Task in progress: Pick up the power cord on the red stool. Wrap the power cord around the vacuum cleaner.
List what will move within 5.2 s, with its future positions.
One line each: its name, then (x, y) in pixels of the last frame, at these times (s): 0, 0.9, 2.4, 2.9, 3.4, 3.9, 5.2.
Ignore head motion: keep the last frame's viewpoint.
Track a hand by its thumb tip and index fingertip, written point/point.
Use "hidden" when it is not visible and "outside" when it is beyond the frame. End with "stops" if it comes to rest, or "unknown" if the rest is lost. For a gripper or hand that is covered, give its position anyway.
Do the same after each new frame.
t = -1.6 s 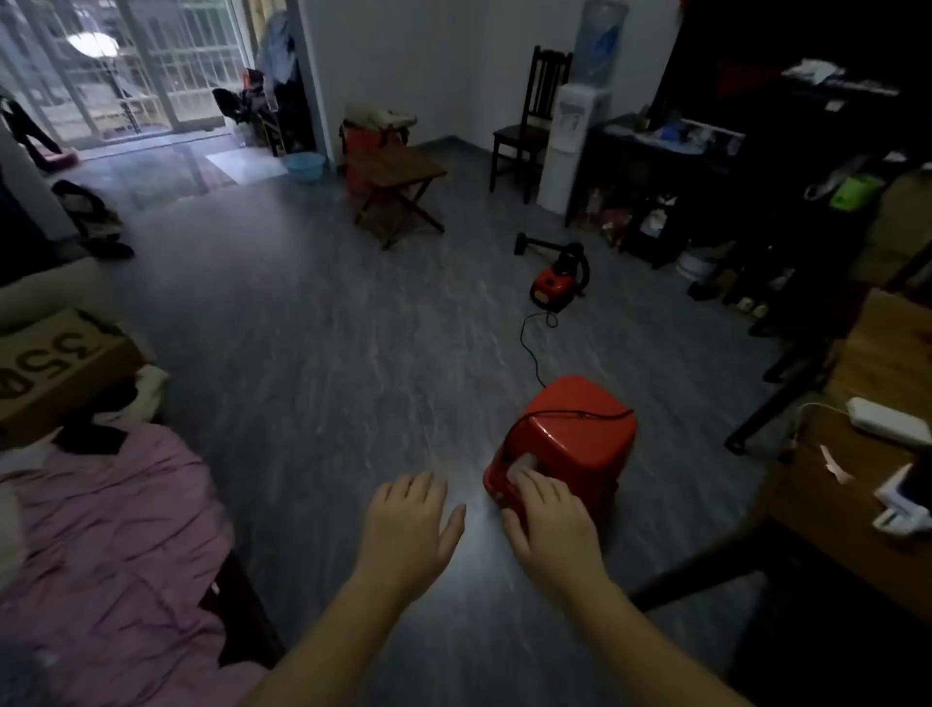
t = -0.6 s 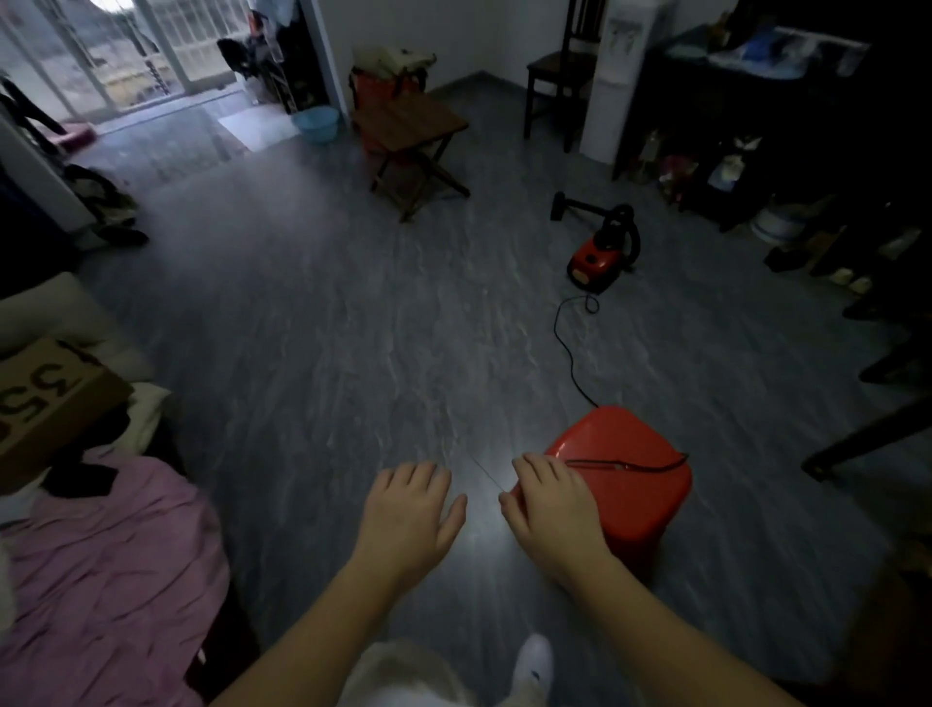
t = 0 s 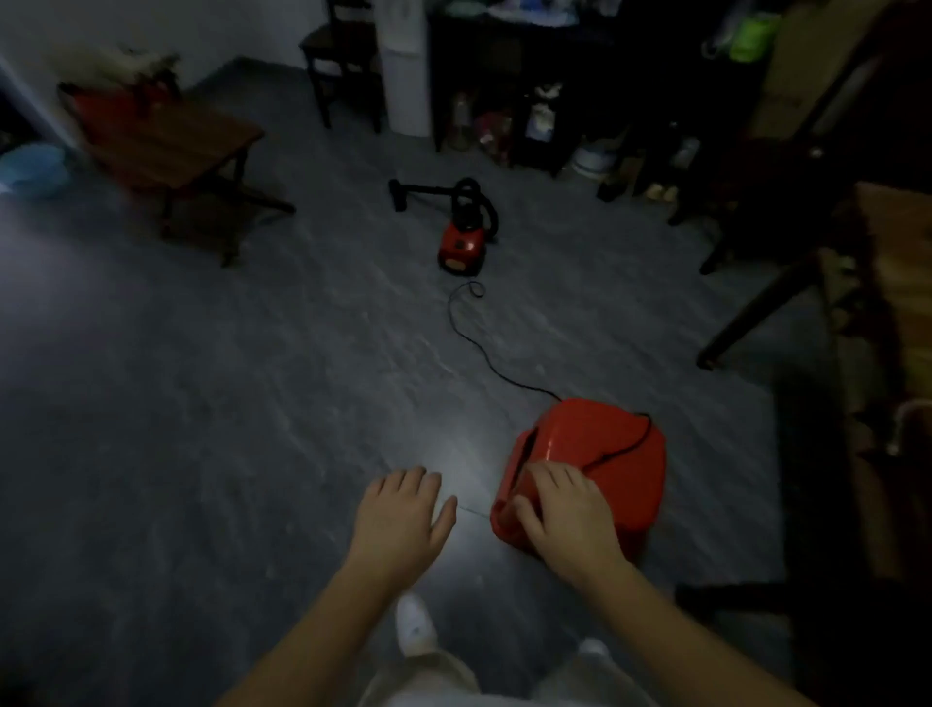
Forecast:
black power cord: (532, 388) (607, 448) (415, 276) (292, 192) (274, 202) (294, 126) (355, 94)
left hand: (449, 502)/(433, 492) (524, 489)/(514, 483) (361, 288)/(365, 283) (233, 195)/(232, 182) (226, 180)/(226, 174) (248, 104)/(247, 97) (343, 69)/(347, 67)
right hand: (521, 498)/(529, 475) (559, 492)/(555, 475) (444, 333)/(439, 327) (316, 259)/(319, 257) (309, 216)/(310, 210) (324, 135)/(332, 138) (376, 98)/(380, 86)

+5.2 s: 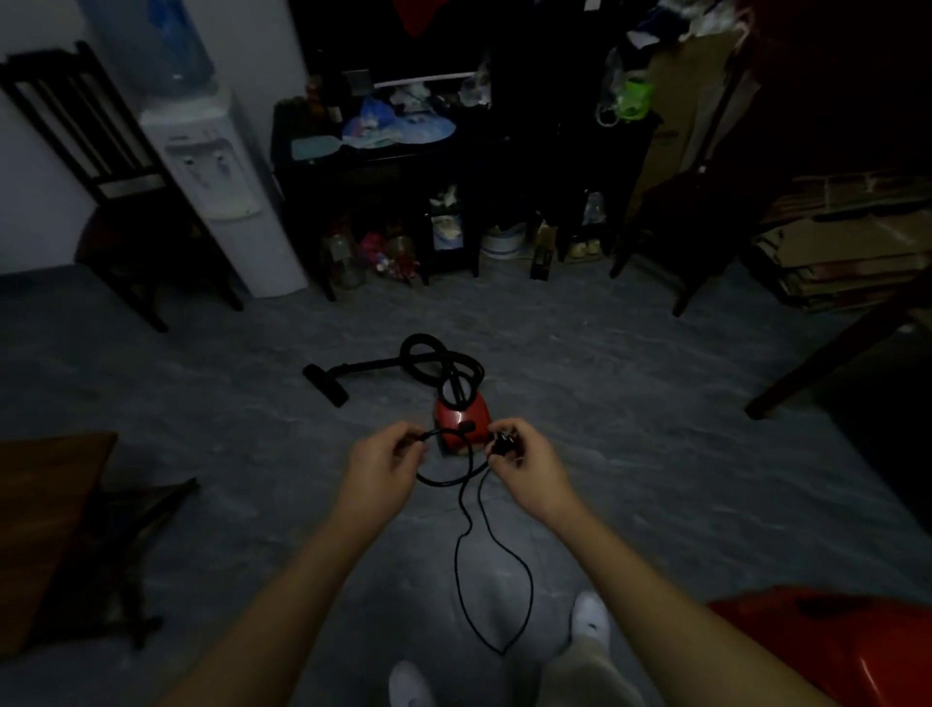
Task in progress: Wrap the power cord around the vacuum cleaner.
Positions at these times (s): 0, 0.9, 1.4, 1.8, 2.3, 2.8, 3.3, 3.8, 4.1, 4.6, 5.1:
black power cord: (466, 481) (551, 497) (517, 543) (510, 541) (501, 533) (495, 527) (489, 522) (485, 512) (488, 516) (490, 521) (487, 513)
left hand: (415, 445)/(427, 441) (505, 471)/(516, 463) (475, 527)/(484, 519) (477, 521)/(481, 516) (480, 513)/(481, 507) (490, 498)/(486, 479) (482, 491)/(477, 482) (468, 485)/(461, 484) (482, 484)/(475, 481) (486, 489)/(488, 478) (467, 481)/(469, 477)
right hand: (496, 460)/(490, 436) (553, 462)/(544, 439) (523, 511)/(514, 491) (518, 510)/(507, 494) (510, 498)/(511, 490) (493, 492)/(490, 484) (488, 488)/(487, 478) (495, 481)/(489, 477) (501, 486)/(496, 484) (497, 486)/(490, 482) (500, 475)/(496, 477)

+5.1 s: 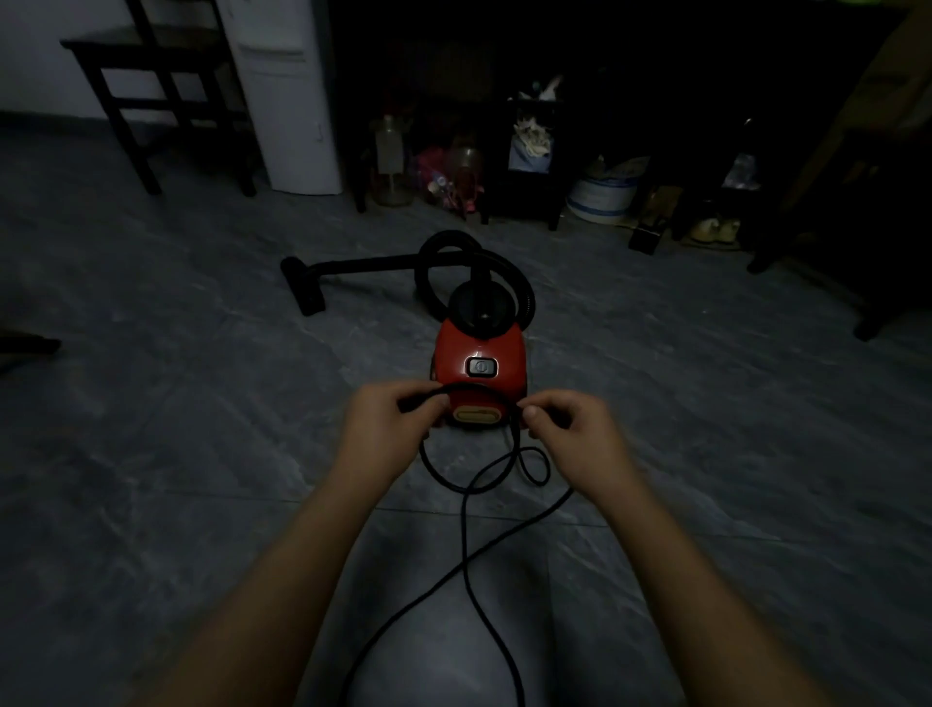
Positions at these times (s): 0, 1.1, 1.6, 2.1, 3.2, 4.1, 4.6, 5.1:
black power cord: (466, 493) (502, 453) (499, 462) (490, 462) (478, 417) (481, 493) (481, 520) (477, 522)
left hand: (440, 398)/(449, 389) (448, 377)/(447, 373) (478, 420)/(480, 396) (464, 391)/(466, 382) (407, 366)/(414, 366) (467, 420)/(448, 368) (507, 437)/(500, 417) (493, 417)/(498, 415)
right hand: (526, 410)/(515, 406) (545, 385)/(522, 381) (526, 405)/(514, 397) (550, 390)/(538, 381) (500, 426)/(502, 401) (522, 435)/(517, 416) (489, 457)/(496, 410) (497, 435)/(507, 386)

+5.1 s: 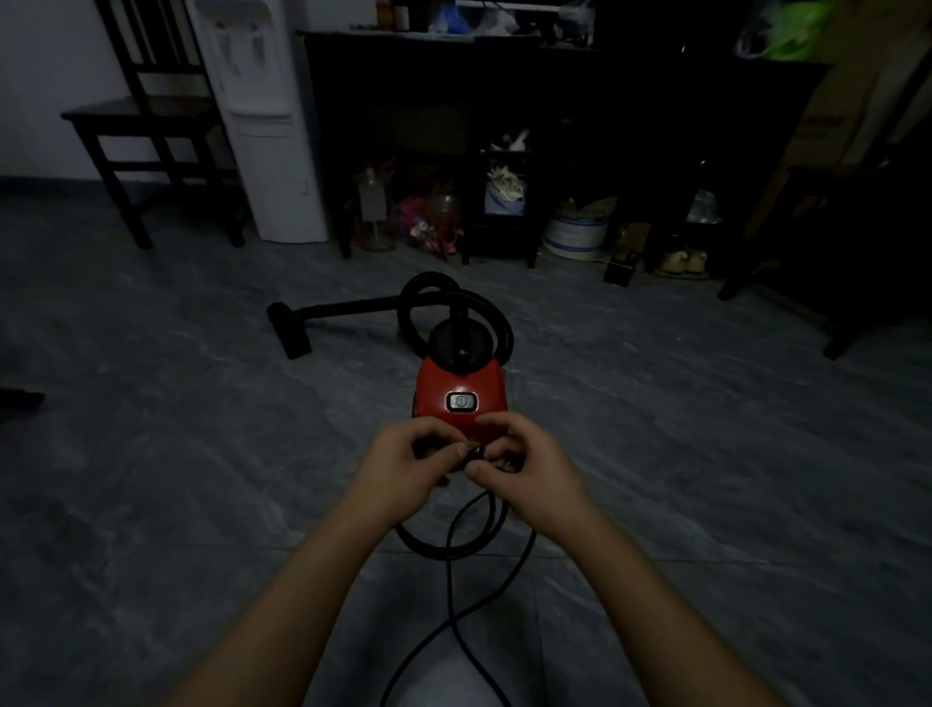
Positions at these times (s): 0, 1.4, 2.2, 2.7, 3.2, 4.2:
black power cord: (449, 554) (453, 530) (463, 489) (451, 543) (463, 547) (467, 495)
left hand: (461, 449)/(466, 446) (459, 473)/(479, 458) (412, 410)/(423, 404) (450, 470)/(456, 456) (449, 476)/(459, 451) (423, 453)/(428, 445)
right hand: (465, 466)/(475, 418) (480, 471)/(468, 461) (491, 437)/(485, 408) (482, 472)/(464, 453) (480, 461)/(465, 449) (511, 442)/(498, 437)

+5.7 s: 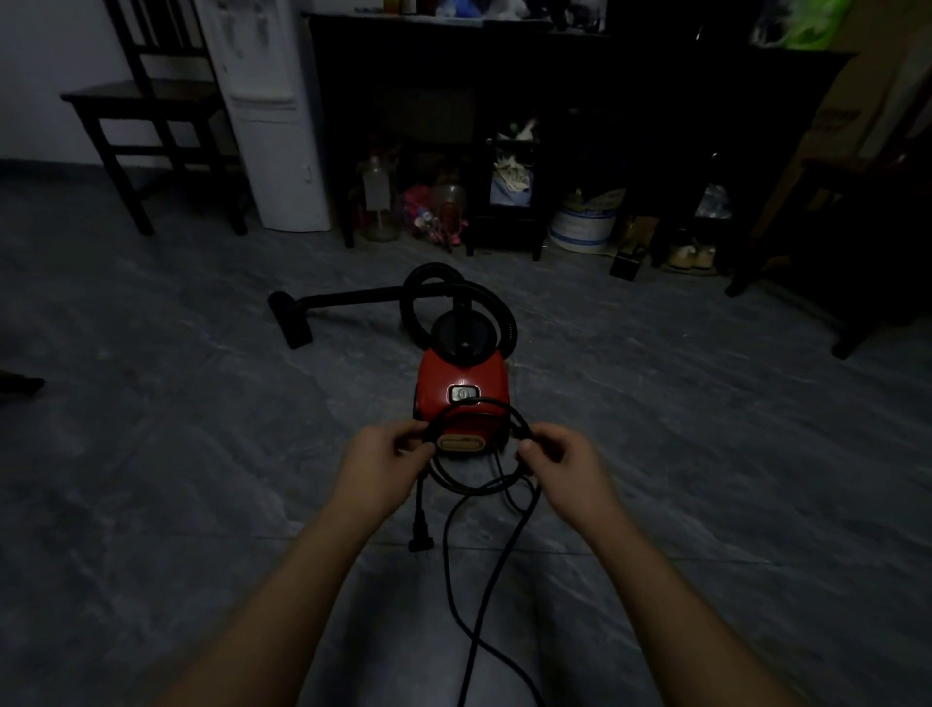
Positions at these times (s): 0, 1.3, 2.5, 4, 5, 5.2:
black power cord: (478, 491) (460, 518) (485, 508) (488, 505) (473, 481) (464, 462)
left hand: (429, 448)/(430, 432) (421, 437)/(424, 430) (444, 451)/(454, 446) (443, 446)/(452, 438) (419, 419)/(423, 410) (401, 409)/(404, 403)
right hand: (521, 443)/(512, 433) (513, 454)/(492, 451) (534, 420)/(523, 408) (534, 418)/(517, 412) (517, 425)/(513, 406) (518, 426)/(506, 411)

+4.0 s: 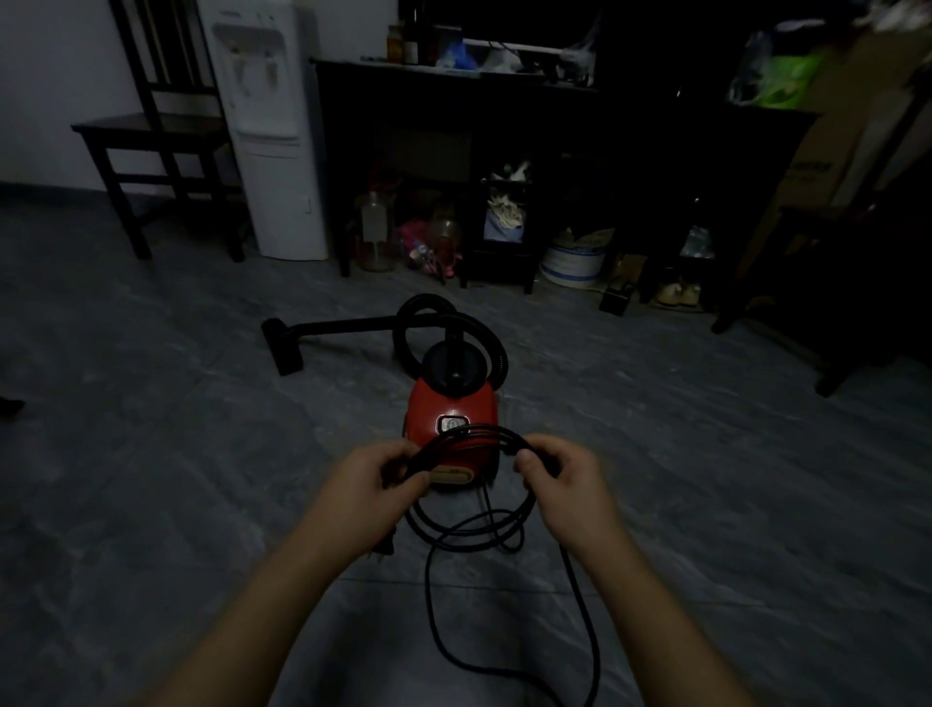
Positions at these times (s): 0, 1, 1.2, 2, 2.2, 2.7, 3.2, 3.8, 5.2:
black power cord: (473, 539) (459, 515) (450, 495) (451, 495) (469, 506) (464, 562) (472, 569) (451, 497) (444, 557)
left hand: (429, 478)/(438, 469) (405, 449)/(410, 440) (388, 439)/(391, 433) (402, 448)/(402, 447) (435, 460)/(426, 457) (432, 487)/(429, 456) (431, 476)/(438, 480) (388, 431)/(399, 432) (409, 477)/(422, 470)
right hand: (520, 451)/(504, 444) (504, 457)/(501, 438) (505, 459)/(493, 443) (481, 450)/(483, 436) (499, 454)/(496, 447) (500, 479)/(486, 470) (502, 462)/(488, 447) (522, 482)/(507, 473) (485, 480)/(479, 472)

